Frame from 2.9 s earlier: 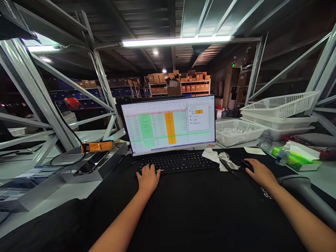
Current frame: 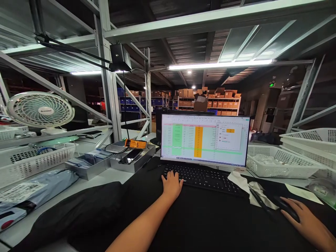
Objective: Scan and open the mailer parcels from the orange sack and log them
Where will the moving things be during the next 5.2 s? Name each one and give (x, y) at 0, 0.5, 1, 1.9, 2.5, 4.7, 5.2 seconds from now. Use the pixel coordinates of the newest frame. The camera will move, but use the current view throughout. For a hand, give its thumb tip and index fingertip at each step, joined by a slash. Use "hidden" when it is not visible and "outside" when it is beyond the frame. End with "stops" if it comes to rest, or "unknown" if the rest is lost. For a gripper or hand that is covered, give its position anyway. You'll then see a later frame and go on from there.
right hand: (282, 210)/(280, 198) (282, 210)/(278, 200) (283, 210)/(279, 199) (288, 212)/(284, 201) (287, 210)/(286, 201) unknown

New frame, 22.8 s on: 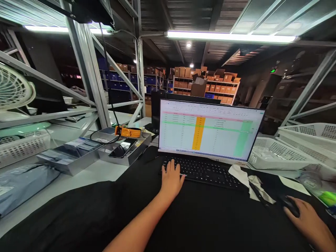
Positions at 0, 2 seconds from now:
left hand: (181, 172)/(178, 164) (10, 73)/(6, 76)

